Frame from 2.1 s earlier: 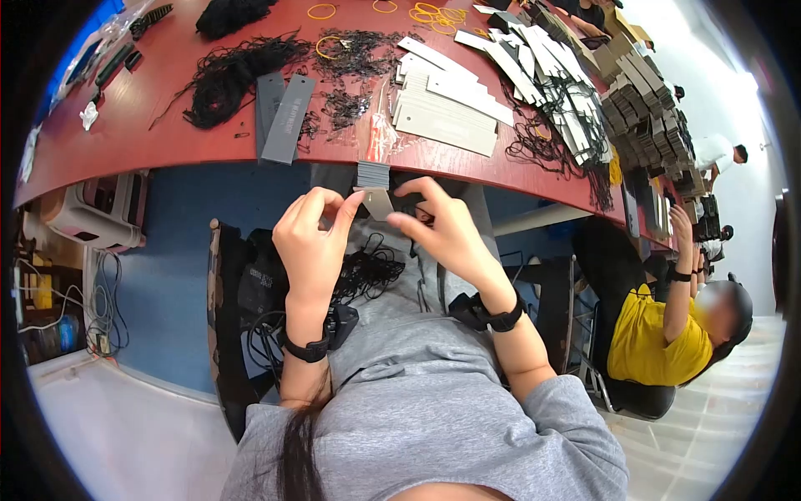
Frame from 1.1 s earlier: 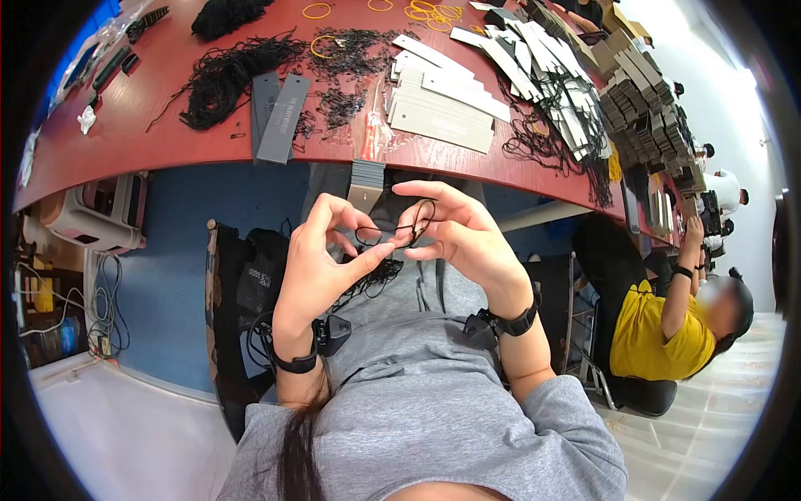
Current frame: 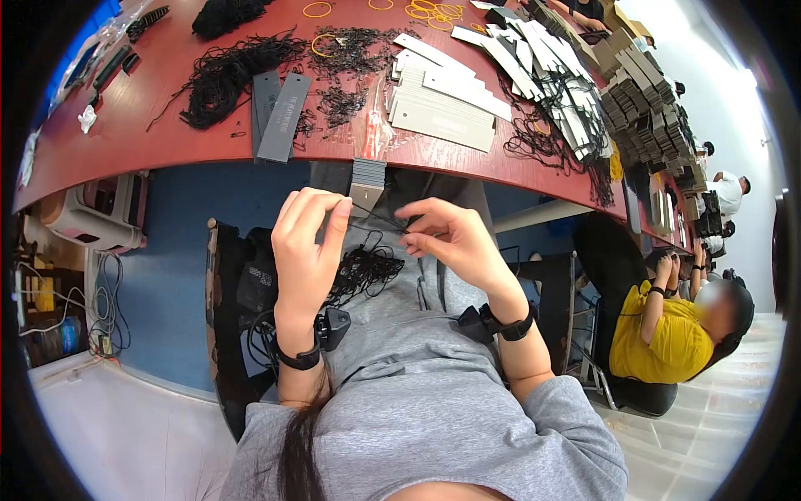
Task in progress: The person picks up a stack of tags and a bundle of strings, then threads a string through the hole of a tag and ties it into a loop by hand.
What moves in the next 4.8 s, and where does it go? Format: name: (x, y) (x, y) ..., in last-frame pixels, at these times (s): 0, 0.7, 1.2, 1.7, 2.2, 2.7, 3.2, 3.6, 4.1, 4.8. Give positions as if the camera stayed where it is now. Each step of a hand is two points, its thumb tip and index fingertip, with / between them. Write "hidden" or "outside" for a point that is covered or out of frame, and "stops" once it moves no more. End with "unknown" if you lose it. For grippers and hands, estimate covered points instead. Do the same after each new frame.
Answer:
gray paper tag: (364, 198) (366, 205) (365, 200) (359, 201) (373, 209) (373, 205) (357, 248) (352, 263) (345, 289) (349, 281)
black string loop: (382, 223) (396, 212) (395, 211) (394, 212) (392, 213) (385, 221) (386, 231) (373, 230) (392, 251) (385, 237)
left hand: (349, 206)/(344, 209) (356, 195)/(344, 191) (363, 199)/(348, 189) (363, 199)/(349, 184) (362, 205)/(346, 180) (358, 206)/(356, 195) (382, 243)/(379, 234) (375, 250)/(368, 247) (357, 254)/(367, 274) (364, 238)/(374, 243)

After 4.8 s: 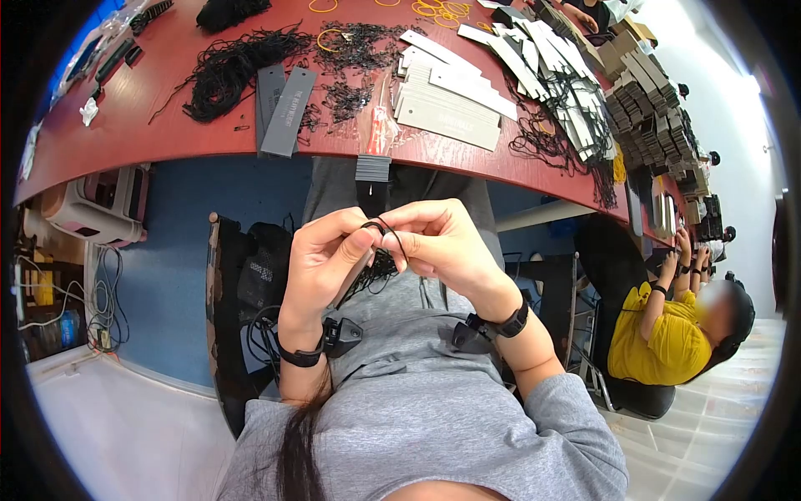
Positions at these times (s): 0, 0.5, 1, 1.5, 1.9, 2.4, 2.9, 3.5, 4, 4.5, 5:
gray paper tag: (353, 278) (356, 251) (377, 259) (467, 123) hidden hidden hidden hidden hidden hidden hidden
black string loop: (389, 234) (420, 215) (413, 239) hidden hidden hidden hidden hidden hidden hidden hidden
gray paper tag: (447, 125) (447, 125) (447, 125) (447, 125) (447, 125) (417, 189) (394, 227) (386, 209) (377, 197) (370, 192) (370, 192)
black string loop: hidden hidden hidden hidden hidden hidden hidden hidden (531, 143) (567, 121) (383, 220)
left hand: (369, 234)/(378, 240) (394, 254)/(375, 243) (413, 278)/(387, 215) (345, 234)/(279, 161) (320, 192)/(324, 178) (355, 204)/(364, 201) (360, 218)/(360, 209) (364, 187)/(348, 171) (360, 186)/(336, 169) (345, 188)/(334, 176) (382, 218)/(375, 216)
right hand: (391, 236)/(372, 224) (463, 183)/(473, 185) (424, 217)/(432, 212) (523, 136)/(521, 139) (501, 104)/(515, 94) (465, 197)/(476, 191) (426, 234)/(430, 227) (407, 229)/(412, 217) (531, 149)/(537, 143) (594, 102)/(578, 100) (387, 213)/(389, 205)

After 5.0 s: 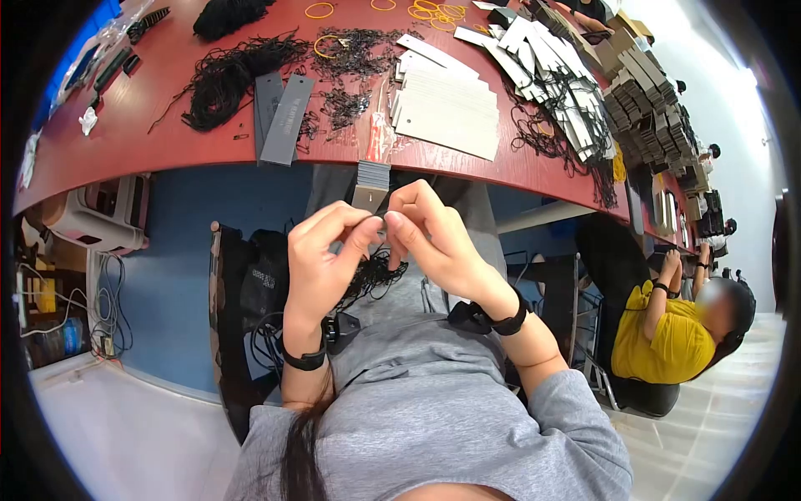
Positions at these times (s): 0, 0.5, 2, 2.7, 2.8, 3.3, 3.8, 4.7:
gray paper tag: (368, 199) (368, 199) (369, 203) (373, 200) (370, 202) (364, 245) (358, 287) (344, 302)
black string loop: (383, 227) (372, 222) (385, 218) (384, 221) (383, 222) (386, 267) (377, 233) (384, 234)
left hand: (383, 225)/(376, 222) (370, 207)/(372, 210) (355, 186)/(345, 184) (363, 202)/(353, 196) (366, 202)/(357, 192) (343, 244)/(375, 218) (373, 256)/(367, 247) (365, 259)/(374, 258)
right hand: (387, 219)/(389, 212) (384, 253)/(379, 246) (398, 238)/(395, 245) (396, 243)/(393, 240) (393, 244)/(394, 242) (404, 293)/(404, 292) (390, 220)/(386, 218) (408, 211)/(405, 214)

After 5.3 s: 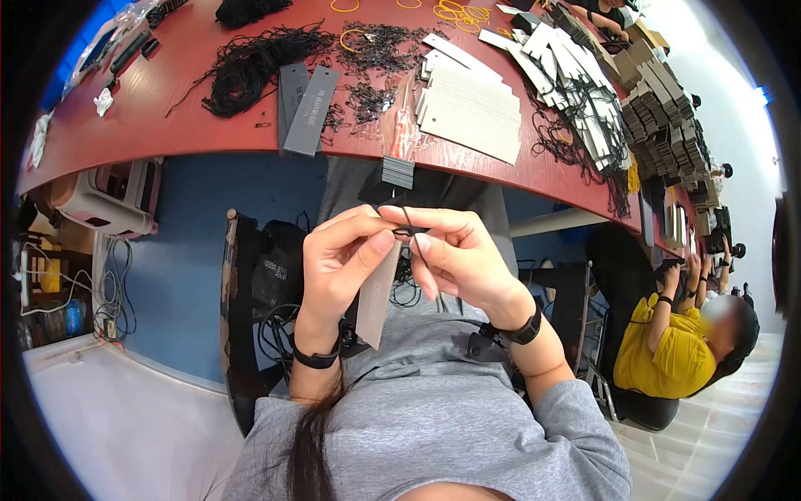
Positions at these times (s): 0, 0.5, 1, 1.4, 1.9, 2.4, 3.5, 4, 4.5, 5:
gray paper tag: (377, 294) (386, 275) (374, 282) (376, 280) (370, 270) (388, 261) (374, 266) (392, 271) (456, 221) hidden
black string loop: (403, 228) (402, 236) (401, 246) (400, 247) (416, 231) (455, 242) (448, 240) (467, 240) hidden hidden
left hand: (389, 239)/(398, 234) (401, 245)/(378, 204) (396, 247)/(371, 198) (399, 246)/(385, 202) (398, 251)/(396, 207) (422, 271)/(410, 254) (414, 285)/(391, 250) (427, 285)/(418, 259) (441, 292)/(320, 160) (384, 229)/(362, 173)
right hand: (416, 240)/(381, 211) (409, 234)/(402, 220) (401, 259)/(384, 224) (405, 254)/(398, 238) (443, 217)/(448, 225) (488, 210)/(520, 245) (495, 188)/(523, 229) (504, 176)/(534, 216) (490, 207)/(494, 218) (575, 115)/(580, 120)

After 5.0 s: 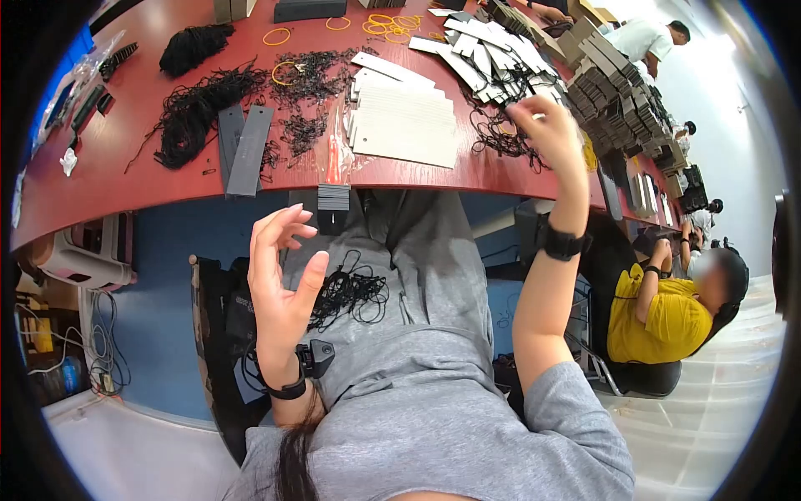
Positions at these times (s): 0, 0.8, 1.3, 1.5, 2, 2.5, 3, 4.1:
gray paper tag: (403, 147) (403, 147) (401, 147) (398, 148) (399, 158) (362, 229) (355, 224) (330, 219)
black string loop: (518, 121) (520, 124) (438, 160) (436, 166) (445, 167) (391, 236) (390, 234) (370, 240)
left hand: (324, 255)/(296, 206) (326, 246)/(321, 216) (311, 235)/(312, 219) (315, 236)/(317, 222) (321, 236)/(322, 229) (319, 234)/(323, 225) (319, 214)/(310, 215) (318, 232)/(324, 233)
right hand: (510, 106)/(518, 109) (550, 83)/(542, 85) (432, 166)/(435, 140) (432, 170)/(437, 144) (439, 171)/(444, 158) (396, 233)/(405, 226) (381, 249)/(378, 222) (408, 241)/(395, 235)

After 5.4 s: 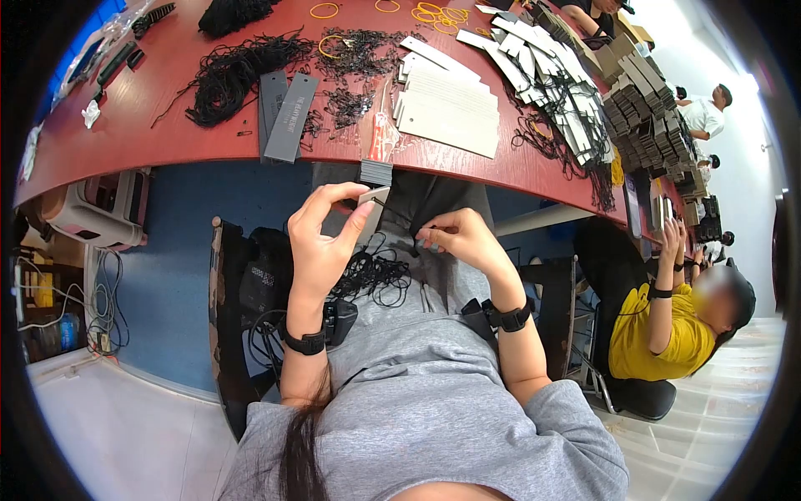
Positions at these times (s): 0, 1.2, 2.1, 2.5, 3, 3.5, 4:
gray paper tag: (370, 214) (361, 253) (345, 238) (384, 243) (409, 241) hidden hidden
black string loop: (399, 220) (377, 223) (394, 216) (431, 208) hidden hidden hidden
left hand: (369, 202)/(359, 196) (379, 242)/(372, 241) (377, 244)/(367, 230) (393, 263)/(375, 248) (419, 287)/(383, 214) (290, 201)/(286, 178) (296, 199)/(302, 181)
right hand: (425, 235)/(422, 235) (378, 211)/(373, 211) (416, 204)/(419, 197) (481, 169)/(476, 166) (436, 218)/(437, 221) (524, 112)/(532, 112) (528, 116)/(532, 116)

